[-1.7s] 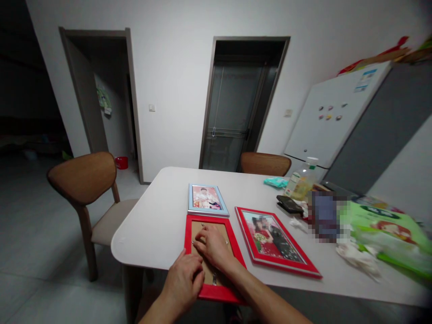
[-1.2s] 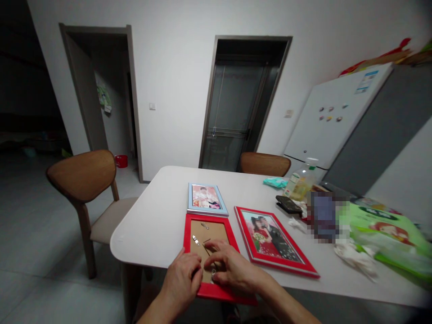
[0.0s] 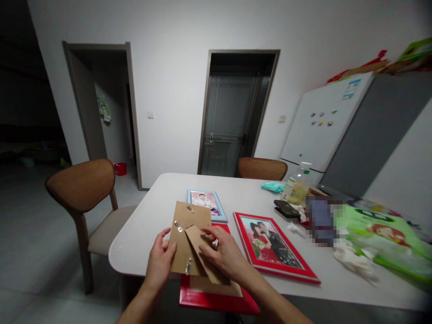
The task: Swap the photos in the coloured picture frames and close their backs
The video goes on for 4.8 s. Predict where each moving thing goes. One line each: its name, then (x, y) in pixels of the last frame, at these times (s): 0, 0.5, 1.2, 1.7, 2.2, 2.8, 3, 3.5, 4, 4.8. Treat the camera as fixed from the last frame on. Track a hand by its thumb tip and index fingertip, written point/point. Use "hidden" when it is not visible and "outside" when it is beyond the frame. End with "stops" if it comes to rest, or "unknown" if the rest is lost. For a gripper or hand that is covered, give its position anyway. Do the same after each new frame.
red picture frame: (217, 284) (214, 267) (222, 256) (219, 265) stops
brown backing board of the red frame: (194, 241) (160, 250) (151, 247) (151, 247) (151, 247) (151, 247) (151, 247) (151, 247) (151, 247) (159, 249)
purple wedding photo with cream back: (219, 284) (219, 284) (205, 234) (179, 255) (183, 256) (181, 253) (180, 241) (205, 243) (220, 259) (216, 257)
left hand: (176, 241)/(170, 230) (142, 248)/(139, 236) (209, 263)/(218, 242) (159, 264)/(158, 247) (163, 272)/(167, 259) (179, 289)/(192, 259) (178, 277)/(190, 248) (192, 250)/(189, 234) (208, 300)/(211, 270) (165, 296)/(172, 261)
right hand: (206, 245)/(203, 230) (233, 251)/(229, 235) (227, 231)/(231, 214) (235, 242)/(232, 234) (233, 244)/(232, 243) (198, 247)/(199, 226) (194, 236)/(198, 215) (219, 236)/(213, 228) unknown

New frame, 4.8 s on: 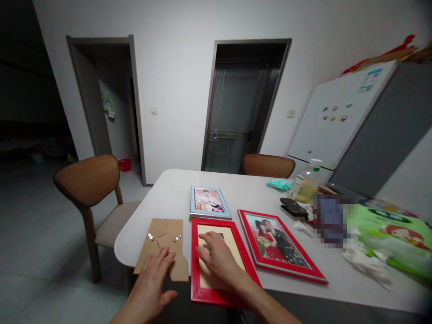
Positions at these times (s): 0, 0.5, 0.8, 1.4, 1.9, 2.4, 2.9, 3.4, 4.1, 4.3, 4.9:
red picture frame: (221, 260) (221, 260) (221, 260) (222, 259) (221, 260) (221, 259) (221, 260) (220, 259) (220, 259) (220, 259) (253, 236)
brown backing board of the red frame: (163, 246) (178, 242) (220, 256) (220, 255) (218, 255) (218, 255) (218, 255) (218, 255) (218, 255) (218, 255) (243, 223)
left hand: (169, 291)/(176, 257) (167, 269)/(175, 248) (216, 295)/(219, 266) (218, 316)/(213, 265) (219, 312)/(216, 263) (217, 311)/(216, 271) (217, 313)/(215, 275) (217, 312)/(213, 268) (215, 310)/(213, 275) (221, 311)/(219, 272) (257, 262)/(246, 246)
right hand: (200, 249)/(198, 238) (196, 266)/(188, 240) (247, 286)/(232, 262) (235, 261)/(229, 254) (235, 250)/(232, 253) (216, 251)/(209, 251) (211, 244)/(202, 241) (211, 224)/(212, 226) (233, 292)/(221, 294) (233, 290)/(218, 283) (249, 249)/(239, 241)

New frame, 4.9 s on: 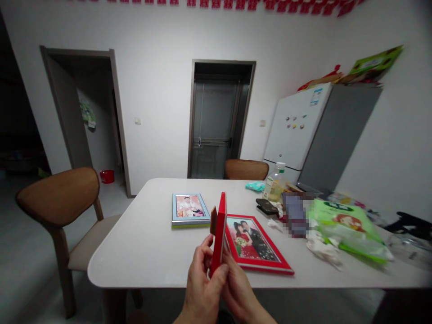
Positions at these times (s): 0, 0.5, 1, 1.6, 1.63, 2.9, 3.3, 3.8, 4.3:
red picture frame: (219, 236) (253, 234) (249, 235) stops
light blue picture frame: (190, 208) (190, 208) (190, 208) (189, 212) (188, 213) (195, 263) (194, 262) stops
left hand: (223, 260)/(215, 246) (239, 257)/(237, 239) (223, 256)/(218, 238) (186, 233)/(184, 233) (186, 232)/(185, 233) (207, 306)/(215, 285) (196, 312)/(198, 277) (187, 317)/(187, 286) (187, 315)/(185, 294)
right hand: (222, 250)/(214, 243) (269, 230)/(267, 222) (254, 225)/(250, 218) (190, 228)/(186, 224) (190, 229)/(186, 224) (215, 253)/(211, 238) (213, 254)/(207, 248) (209, 248)/(209, 246) (194, 284)/(190, 287)

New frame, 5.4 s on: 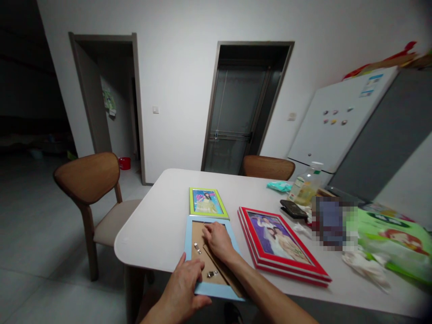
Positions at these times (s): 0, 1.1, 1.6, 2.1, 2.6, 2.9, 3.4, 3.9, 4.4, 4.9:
light blue picture frame: (215, 257) (216, 278) (216, 260) (228, 254) (221, 254) (220, 256) stops
brown backing board of the blue frame: (212, 255) (198, 234) (165, 241) stops
pink wedding photo with cream back: hidden (217, 274) (217, 274) (216, 240) (179, 231) (181, 238) (177, 237) (207, 219) (230, 251) (217, 248)
left hand: (208, 308)/(207, 280) (187, 245)/(185, 229) (151, 242)/(151, 231) (230, 279)/(224, 244) (169, 237)/(162, 220) (165, 248)/(161, 237) (166, 241)/(160, 230) (199, 251)/(201, 230) (205, 299)/(202, 253) (202, 302)/(204, 268)
right hand: (204, 231)/(203, 232) (205, 241)/(201, 227) (231, 246)/(231, 231) (236, 231)/(238, 213) (237, 237)/(237, 221) (236, 239)/(231, 229) (202, 245)/(199, 236) (211, 225)/(205, 213) (240, 242)/(227, 229) (226, 237)/(221, 227)

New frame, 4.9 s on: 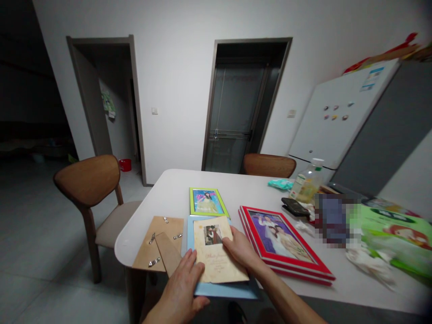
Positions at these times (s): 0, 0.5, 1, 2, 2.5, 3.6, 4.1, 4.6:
brown backing board of the blue frame: (161, 244) (161, 244) (162, 243) (215, 252) stops
left hand: (203, 304)/(204, 270) (203, 305)/(204, 269) (167, 288)/(174, 254) (210, 286)/(210, 263) (219, 301)/(212, 268) (216, 305)/(209, 266) (214, 306)/(210, 268) (214, 307)/(212, 273)
right hand: (226, 238)/(221, 228) (224, 238)/(226, 234) (197, 249)/(196, 236) (238, 284)/(224, 257) (229, 266)/(223, 252) (233, 244)/(230, 247) (215, 248)/(209, 249) (205, 254)/(198, 258)

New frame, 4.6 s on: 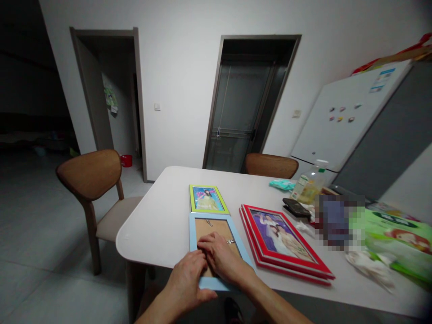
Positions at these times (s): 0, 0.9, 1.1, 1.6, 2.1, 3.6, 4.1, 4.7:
light blue picture frame: (218, 251) (217, 249) (218, 249) (217, 250) (217, 251) (239, 214) (287, 230) (287, 232)
pink wedding photo with cream back: hidden hidden hidden hidden hidden (244, 214) (288, 229) (286, 230)
left hand: (214, 301)/(212, 269) (212, 301)/(210, 273) (212, 301)/(210, 273) (213, 299)/(209, 272) (213, 302)/(209, 272) (226, 227)/(212, 204) (271, 254)/(267, 239) (223, 223)/(217, 207)
right hand: (206, 250)/(198, 253) (230, 280)/(216, 275) (232, 289)/(217, 277) (228, 278)/(216, 265) (208, 219)/(210, 222) (232, 232)/(224, 222) (311, 235)/(307, 226) (249, 230)/(242, 219)

